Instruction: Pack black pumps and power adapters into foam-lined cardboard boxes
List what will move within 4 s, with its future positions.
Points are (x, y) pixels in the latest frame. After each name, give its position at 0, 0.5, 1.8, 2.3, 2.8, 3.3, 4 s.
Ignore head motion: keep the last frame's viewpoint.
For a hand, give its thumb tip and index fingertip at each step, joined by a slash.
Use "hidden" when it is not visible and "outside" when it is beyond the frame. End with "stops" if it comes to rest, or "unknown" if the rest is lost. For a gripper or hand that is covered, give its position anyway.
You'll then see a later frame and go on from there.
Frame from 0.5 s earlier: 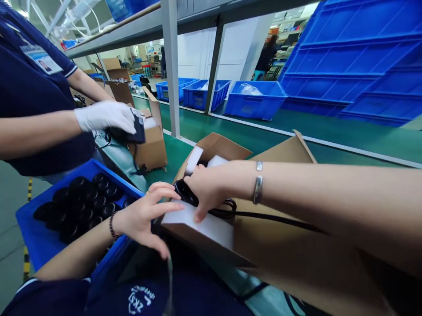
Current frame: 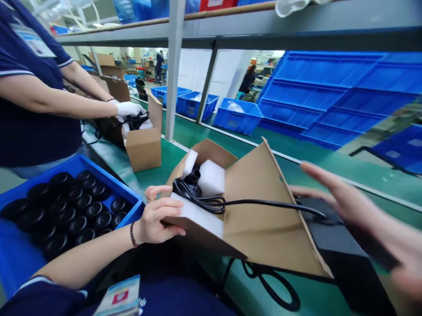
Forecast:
open cardboard box: (218, 206) (209, 204) (177, 187) (167, 164) (141, 132) stops
black power adapter with cable: (340, 250) (223, 168) (131, 116) stops
open cardboard box: hidden hidden (196, 118) (196, 118) (192, 139) (195, 145) (210, 161)
black power adapter with cable: hidden hidden hidden hidden (189, 119) (189, 119) (201, 140)
left hand: (187, 235)/(182, 215) (223, 231)/(214, 229) (170, 210)/(160, 196) (138, 168)/(136, 168) (96, 128)/(93, 125) (159, 158)/(162, 150) (165, 162)/(164, 164)

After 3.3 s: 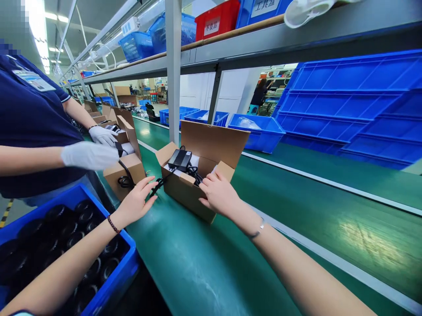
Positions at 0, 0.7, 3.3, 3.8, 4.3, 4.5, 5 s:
open cardboard box: (198, 177) (218, 198) (223, 205) (170, 180) (173, 179) stops
black power adapter with cable: (180, 160) (201, 179) (225, 180) (174, 168) stops
left hand: (154, 194)/(158, 183) (157, 205)/(157, 206) (208, 204)/(203, 182) (153, 187)/(154, 181) (226, 308)/outside outside outside
right hand: (200, 198)/(203, 191) (256, 180)/(280, 159) (251, 208)/(255, 191) (179, 184)/(195, 175) (229, 296)/(259, 253) unknown

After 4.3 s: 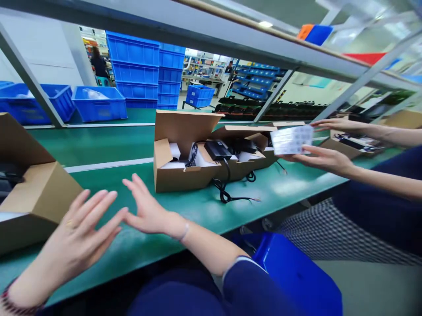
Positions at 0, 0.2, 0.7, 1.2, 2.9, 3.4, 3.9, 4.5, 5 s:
open cardboard box: (185, 162) (185, 162) (188, 161) (181, 167) (124, 178) (131, 186) (122, 198) (150, 205) (150, 200)
black power adapter with cable: (218, 150) (218, 150) (218, 151) (213, 156) hidden (159, 170) (159, 170) (200, 224) (189, 229)
left hand: (118, 225)/(129, 215) (141, 214)/(150, 204) (189, 176)/(190, 162) (180, 183)/(174, 181) (125, 203)/(99, 199) (122, 205)/(102, 197) (85, 244)/(89, 233) (159, 174)/(149, 180) (160, 167)/(158, 171)
right hand: (114, 218)/(122, 180) (192, 181)/(198, 159) (222, 155)/(221, 157) (216, 161)/(220, 164) unknown

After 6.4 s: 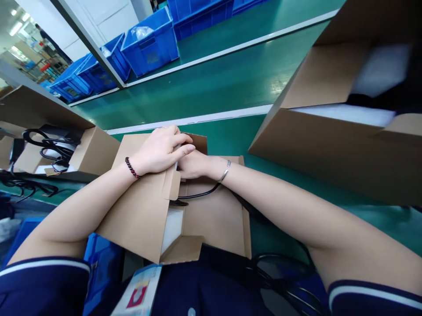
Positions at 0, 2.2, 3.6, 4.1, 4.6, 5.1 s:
open cardboard box: (165, 204) (216, 202) stops
black pump in white foam: (178, 195) hidden (281, 159) (278, 146) (276, 155) (277, 159)
round black slotted filter cap: hidden outside (231, 137) (211, 141) (201, 147) (202, 156)
left hand: (195, 144)/(192, 146) (8, 278)/outside (210, 132)/(202, 130) (236, 113)/(211, 142) (212, 111)/(190, 141) (246, 129)/(214, 144)

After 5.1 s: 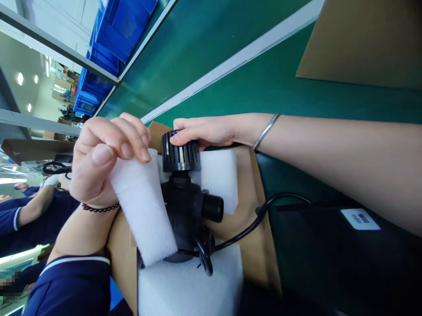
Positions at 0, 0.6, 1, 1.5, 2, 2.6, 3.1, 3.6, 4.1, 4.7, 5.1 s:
black pump in white foam: hidden hidden hidden (172, 207) (166, 205) (174, 228) (172, 232) (172, 229) (174, 227) (175, 225) (176, 220)
round black slotted filter cap: (181, 151) (179, 161) (178, 158) (175, 159) (176, 159) (193, 158) (189, 161) (187, 159) (186, 158) (184, 158) (187, 160)
left hand: (139, 129)/(127, 162) (141, 125)/(137, 158) (113, 134)/(130, 160) (133, 144)/(149, 143) (133, 138)/(147, 158) unknown
right hand: (164, 146)/(175, 138) (161, 144)/(183, 140) (165, 140)/(184, 142) (169, 138)/(187, 142) (164, 145)/(176, 142) (181, 157)/(194, 142) (172, 145)/(194, 141) (177, 133)/(198, 145) (176, 127)/(202, 142) (179, 134)/(198, 142) (176, 140)/(201, 145)

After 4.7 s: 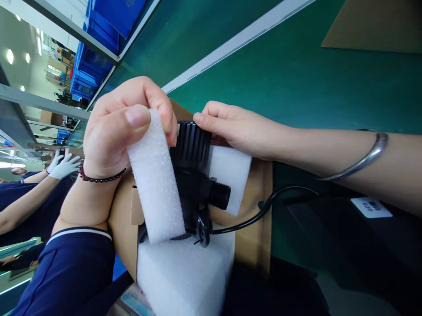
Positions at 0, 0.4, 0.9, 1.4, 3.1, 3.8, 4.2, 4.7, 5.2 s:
black pump in white foam: (193, 204) (195, 201) (192, 203) (189, 203) (191, 187) (177, 209) (188, 207) hidden hidden
round black slotted filter cap: (191, 144) (194, 147) (192, 146) hidden (188, 147) (189, 153) (193, 153) hidden hidden
right hand: (188, 118)/(207, 128) (184, 124)/(210, 131) (203, 95)/(212, 118) unknown

